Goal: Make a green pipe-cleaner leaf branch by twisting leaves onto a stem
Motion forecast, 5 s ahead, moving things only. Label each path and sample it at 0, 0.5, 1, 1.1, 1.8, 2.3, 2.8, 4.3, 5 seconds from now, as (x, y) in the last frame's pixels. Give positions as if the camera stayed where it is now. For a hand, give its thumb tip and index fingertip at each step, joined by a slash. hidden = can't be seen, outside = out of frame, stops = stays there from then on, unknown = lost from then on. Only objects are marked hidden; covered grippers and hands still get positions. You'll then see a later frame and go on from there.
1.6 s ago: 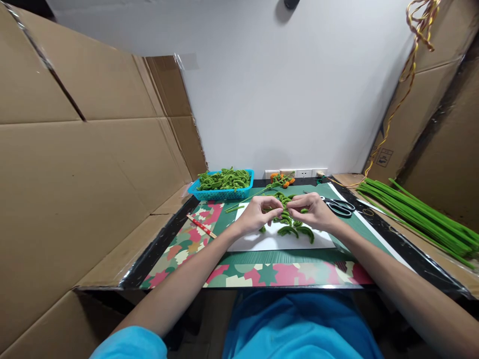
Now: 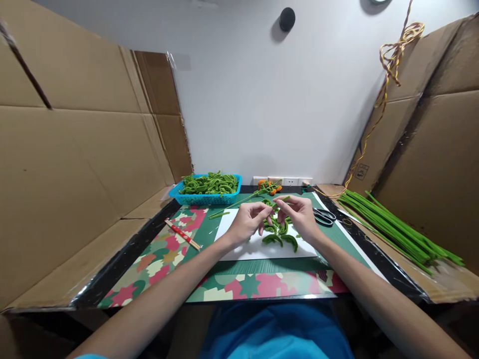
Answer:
small green pipe-cleaner leaf piece: (281, 200) (269, 206) (267, 207) (267, 207) (268, 211) stops
left hand: (275, 208)/(272, 217) (277, 213)/(271, 221) (270, 212)/(268, 217) (270, 211)/(269, 215) (270, 207)/(263, 216) stops
right hand: (278, 200)/(273, 204) (276, 209)/(265, 205) (275, 213)/(260, 209) (275, 214)/(260, 213) (272, 215)/(269, 214) (271, 217)/(269, 221) (274, 215)/(275, 222) (274, 217)/(273, 223) (273, 217)/(272, 220)

